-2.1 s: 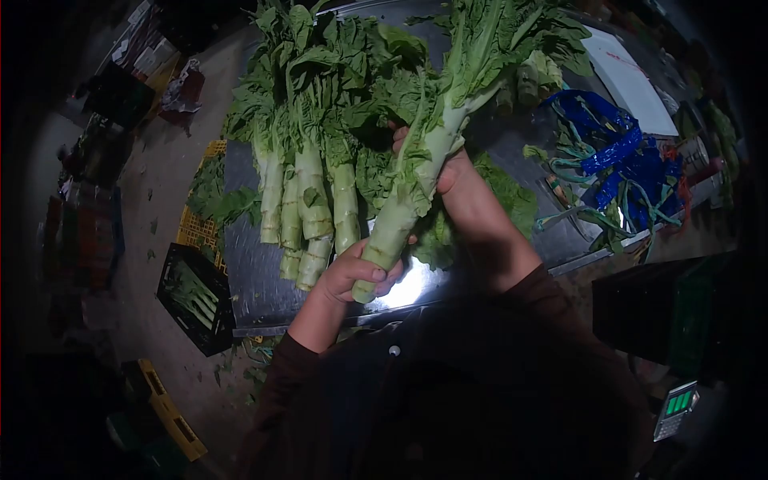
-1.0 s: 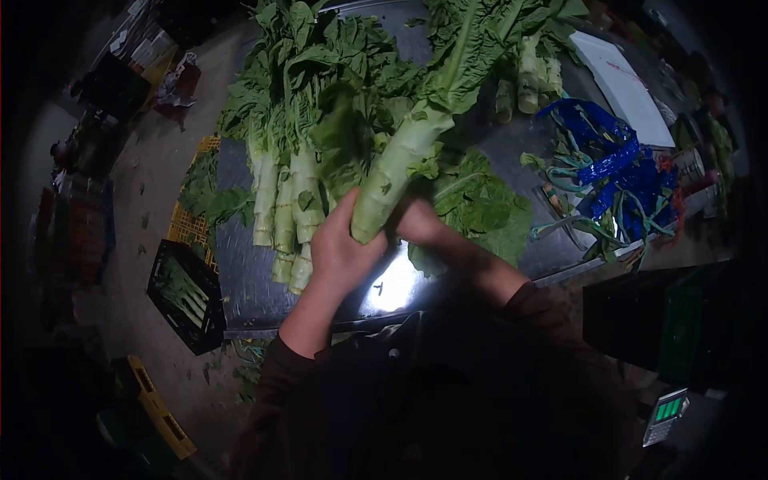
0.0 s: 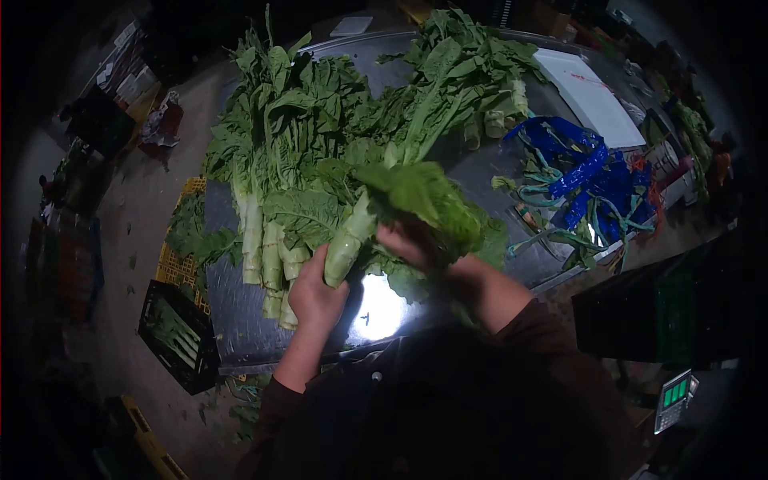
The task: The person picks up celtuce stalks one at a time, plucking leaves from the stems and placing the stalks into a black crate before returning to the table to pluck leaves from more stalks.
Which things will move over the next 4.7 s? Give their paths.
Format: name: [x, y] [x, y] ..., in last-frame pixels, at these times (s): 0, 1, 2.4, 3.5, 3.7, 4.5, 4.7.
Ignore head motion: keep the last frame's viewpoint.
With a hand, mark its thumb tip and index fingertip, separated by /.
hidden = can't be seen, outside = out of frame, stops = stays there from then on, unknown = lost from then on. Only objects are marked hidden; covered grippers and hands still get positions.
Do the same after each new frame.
long celtuce stalk with leafy top: [390, 168] [404, 231] [360, 137] [374, 160] [377, 156] [392, 184] [376, 171]
left hand: [341, 283]/[325, 243] [345, 317]/[336, 281] [306, 296]/[287, 260] [326, 336]/[350, 299] [334, 333]/[347, 297] [346, 350]/[348, 314] [350, 335]/[349, 301]
right hand: [386, 224]/[389, 222] [441, 178]/[455, 176] [399, 79]/[421, 103] [386, 195]/[379, 190] [373, 218]/[383, 216] [515, 65]/[538, 54] [523, 107]/[512, 95]

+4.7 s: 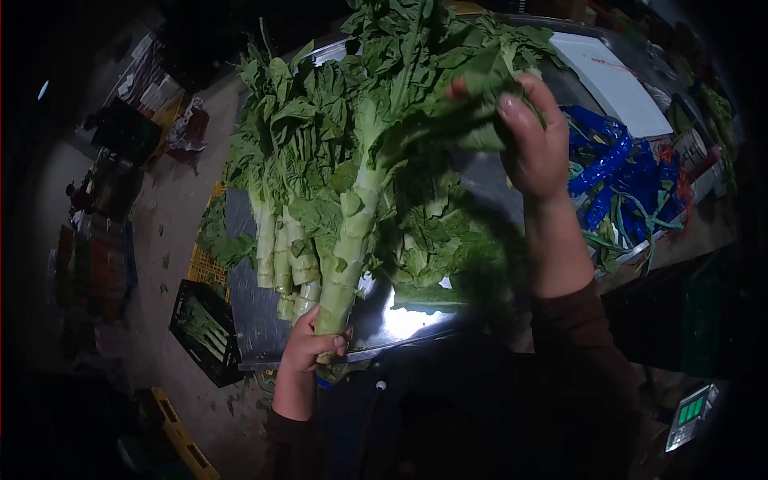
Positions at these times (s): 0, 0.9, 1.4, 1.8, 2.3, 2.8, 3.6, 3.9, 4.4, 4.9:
long celtuce stalk with leafy top: [368, 180] [347, 183] [341, 218] [315, 244] [391, 314] [571, 418] outside [595, 467] [587, 440] [587, 440]
left hand: [342, 341]/[345, 309] [323, 347]/[304, 307] [286, 349]/[276, 315] [252, 340]/[242, 315] [266, 330]/[264, 318] [454, 374]/[479, 361] [554, 453]/[561, 442] [552, 443]/[554, 434] stops
right hand: [495, 107]/[487, 93] [424, 103]/[442, 78] [478, 137]/[495, 128] [529, 211]/[539, 196] [393, 342]/[390, 290] [555, 430]/[574, 410] outside [574, 478]/[585, 474] [560, 461]/[575, 452] [559, 459]/[570, 452]

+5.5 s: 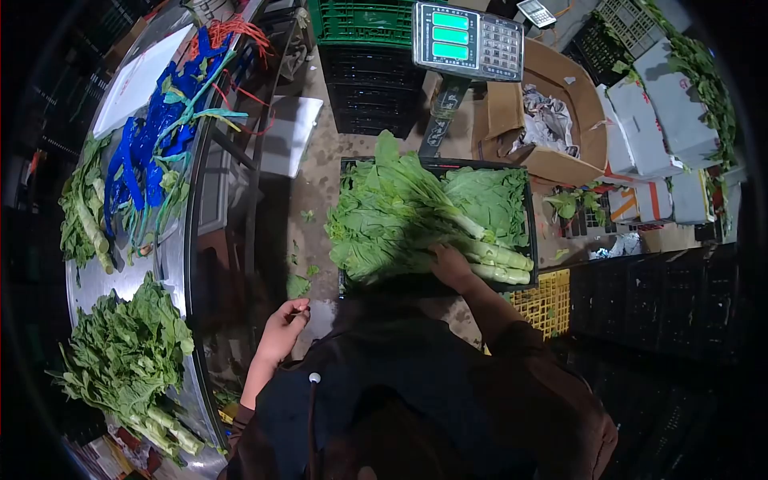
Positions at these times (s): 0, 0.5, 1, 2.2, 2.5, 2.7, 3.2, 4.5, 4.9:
thick celtuce stalk with bushy leaves: [446, 246] [446, 246] [428, 229] [367, 186] [247, 246] [215, 270] [161, 327] [186, 264] [166, 283]
bright green celtuce leaf: hidden hidden hidden [367, 89] [275, 146] [225, 170] [213, 256] [255, 201] [280, 204]
left hand: [304, 316]/[306, 304] [300, 330]/[301, 320] [303, 337]/[303, 328] [362, 298]/[341, 263] [290, 286]/[279, 270] [264, 320]/[257, 307] [223, 382]/[233, 362] [253, 302]/[257, 284] [246, 307]/[254, 285]
right hand: [431, 261]/[434, 249] [451, 236]/[454, 224] [405, 214]/[411, 198] [359, 210]/[367, 184] [249, 238]/[255, 199] [214, 235]/[217, 222] [200, 275]/[198, 278] [241, 250]/[234, 228] [251, 229]/[250, 232]

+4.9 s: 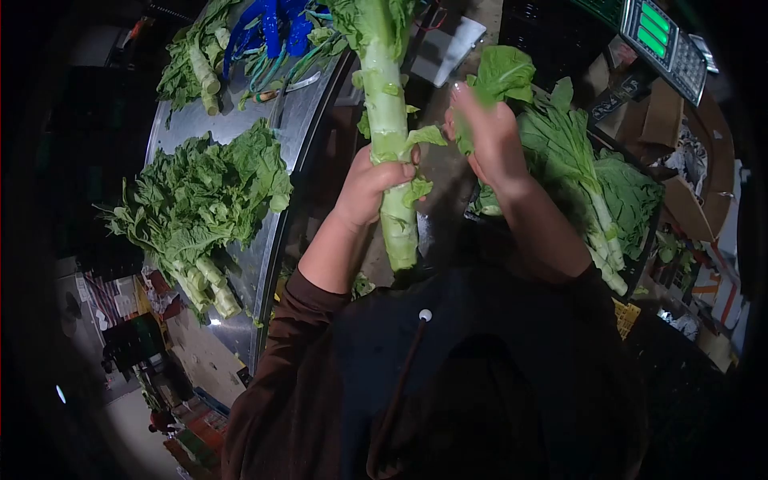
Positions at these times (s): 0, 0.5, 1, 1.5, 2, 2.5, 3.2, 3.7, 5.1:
thick celtuce stalk with bushy leaves: [379, 72] [372, 69] [366, 85] [497, 107] [576, 191] [568, 184] [575, 183] stops
bright green celtuce leaf: [498, 82] [469, 78] [546, 114] [522, 132] hidden hidden [432, 191] [409, 219] [399, 236]
left hand: [409, 172]/[421, 154] [391, 117]/[415, 122] [378, 108]/[404, 121] [479, 162]/[484, 153] [461, 194]/[464, 200] [439, 217]/[442, 220] [437, 179]/[446, 179] [412, 203]/[421, 207] [402, 223]/[410, 225]
right hand: [456, 90]/[444, 96] [434, 125]/[432, 126] [488, 142]/[483, 147] [505, 205]/[504, 167] [595, 243]/[604, 222] [599, 231]/[607, 222] [511, 198]/[518, 160] [583, 189]/[586, 168] [482, 130]/[483, 128]

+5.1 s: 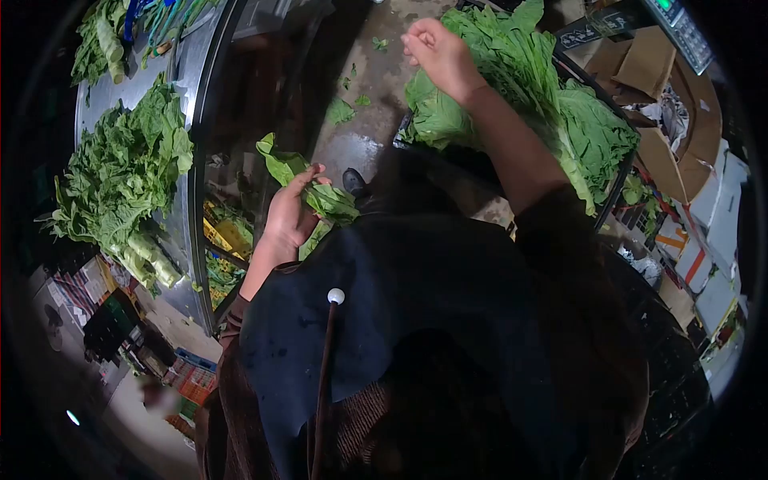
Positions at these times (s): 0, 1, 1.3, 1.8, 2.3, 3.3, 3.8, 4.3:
bright green celtuce leaf: [307, 182] [305, 196] [301, 202] [252, 182] hidden hidden hidden hidden
left hand: [309, 168]/[320, 168] [303, 182]/[314, 180] [300, 188]/[312, 187] [253, 176]/[271, 169] [130, 247]/[115, 250] [114, 241]/[121, 227] [120, 237]/[127, 234] [117, 265]/[104, 270]
right hand: [408, 47]/[411, 44] [437, 104]/[430, 93] [437, 99]/[433, 92] [273, 181]/[265, 158] [123, 197]/[103, 192] [99, 228]/[111, 224] [104, 222]/[110, 221] [101, 229]/[105, 215]

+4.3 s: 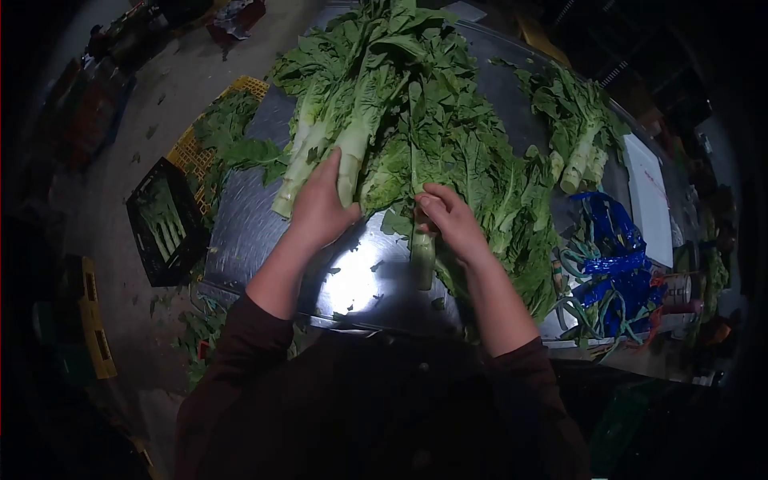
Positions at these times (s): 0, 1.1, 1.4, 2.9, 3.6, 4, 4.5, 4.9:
slender green celtuce stalk: [424, 186] hidden hidden [447, 183] [534, 181] [475, 199] [462, 214] [458, 214]
celtuce stalk with broad leaves: [358, 132] [434, 142] [452, 164] [411, 165] stops
short pale celtuce stalk: [306, 114] [306, 114] [306, 114] [306, 114] [306, 114] [304, 116] [287, 106] [266, 105]
left hand: [348, 202]/[334, 149] [421, 252]/[393, 198] [433, 262]/[410, 206] [320, 193]/[296, 169] [297, 187]/[294, 179] [296, 187]/[298, 187] [278, 146]/[284, 151] [271, 196]/[266, 166]
right hand: [426, 196]/[428, 183] [413, 186]/[406, 184] [431, 199]/[422, 191] [443, 190]/[440, 184] [511, 200]/[521, 188] [461, 218]/[467, 210] [446, 227]/[455, 222] [440, 226]/[459, 221]

